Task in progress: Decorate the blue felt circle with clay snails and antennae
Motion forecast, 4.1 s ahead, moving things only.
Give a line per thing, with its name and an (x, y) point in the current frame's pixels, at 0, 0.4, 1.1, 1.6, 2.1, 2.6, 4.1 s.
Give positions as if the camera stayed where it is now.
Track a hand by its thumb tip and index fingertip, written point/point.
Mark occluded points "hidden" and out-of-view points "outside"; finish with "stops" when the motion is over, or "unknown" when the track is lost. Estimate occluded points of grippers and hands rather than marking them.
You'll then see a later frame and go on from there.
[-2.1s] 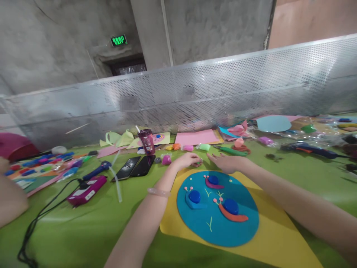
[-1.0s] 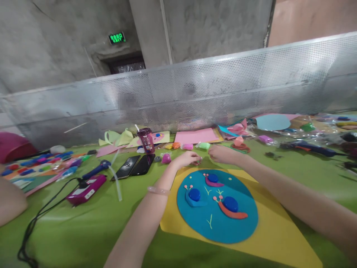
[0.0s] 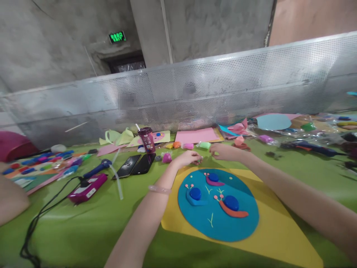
right hand: (213, 155)/(210, 156) (208, 164)/(207, 167) (206, 183)/(208, 187) (207, 184)/(207, 190) (205, 183)/(205, 189) (206, 185)/(205, 191) (213, 181)/(199, 186)

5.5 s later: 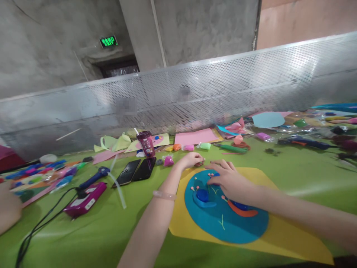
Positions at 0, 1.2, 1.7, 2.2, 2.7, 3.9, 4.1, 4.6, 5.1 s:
right hand: (221, 187)/(207, 185) (219, 187)/(209, 188) (220, 185)/(208, 189) (220, 185)/(209, 189) (220, 186)/(210, 190) (221, 188)/(209, 189) (220, 186)/(209, 188) (218, 180)/(209, 184) (220, 186)/(209, 193)

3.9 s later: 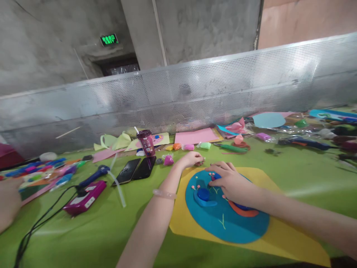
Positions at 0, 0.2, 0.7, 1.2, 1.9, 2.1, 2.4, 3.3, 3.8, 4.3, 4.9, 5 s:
left hand: (205, 160)/(203, 162) (205, 159)/(203, 162) (205, 159)/(204, 161) (206, 159)/(203, 161) (206, 159)/(203, 161) (206, 159)/(203, 162) (206, 159)/(203, 161) (206, 159)/(204, 161) (202, 147)/(202, 149) (203, 148)/(205, 150) (200, 148)/(202, 149) (199, 148)/(201, 149)
right hand: (221, 187)/(209, 189) (220, 186)/(209, 187) (218, 180)/(209, 183) (220, 186)/(209, 192) (220, 188)/(210, 194) (220, 187)/(208, 193) (221, 189)/(210, 197) (222, 187)/(210, 190) (203, 149)/(202, 148) (206, 148)/(204, 151) (214, 142)/(211, 143) (214, 142)/(211, 143)

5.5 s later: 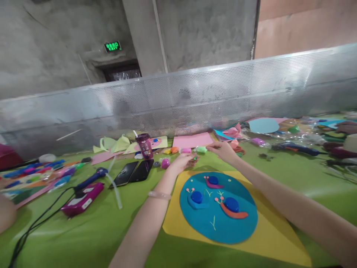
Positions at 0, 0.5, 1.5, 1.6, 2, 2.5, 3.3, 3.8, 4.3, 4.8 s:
left hand: (196, 154)/(198, 156) (197, 155)/(198, 157) (198, 156)/(198, 159) (197, 157)/(198, 159) (198, 158)/(199, 159) (199, 158)/(200, 160) stops
right hand: (207, 148)/(206, 149) (206, 150)/(206, 152) (211, 174)/(206, 177) unknown

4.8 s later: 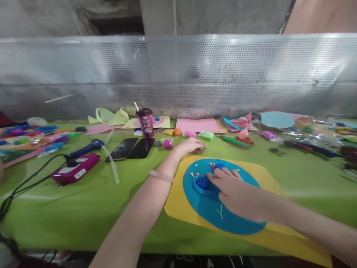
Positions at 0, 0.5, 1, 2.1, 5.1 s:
left hand: (208, 147)/(208, 148) (207, 145)/(207, 149) (209, 147)/(207, 149) (209, 146)/(207, 149) (139, 133)/(142, 132)
right hand: (220, 189)/(207, 180) (222, 190)/(208, 178) (222, 188)/(208, 178) (222, 183)/(211, 176) (222, 144)/(213, 138)

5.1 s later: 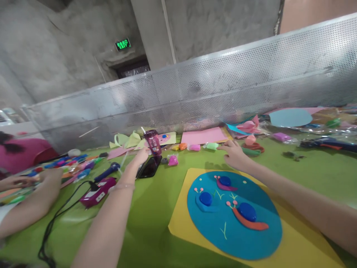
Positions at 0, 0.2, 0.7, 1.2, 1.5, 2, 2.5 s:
black smartphone with gold edge: (134, 172) (134, 172) (134, 172) (134, 172) (134, 172) (134, 172) (141, 157)
left hand: (147, 153)/(150, 151) (152, 153)/(150, 150) (153, 156)/(151, 157) (145, 161)/(136, 166) (147, 162)/(136, 167) (146, 162)/(139, 165) (154, 139)/(147, 138)
right hand: (226, 154)/(216, 148) (226, 154)/(217, 149) (224, 158)/(215, 150) (222, 159)/(213, 152) (222, 161)/(214, 154) (222, 160)/(214, 153) (212, 159)/(202, 152)

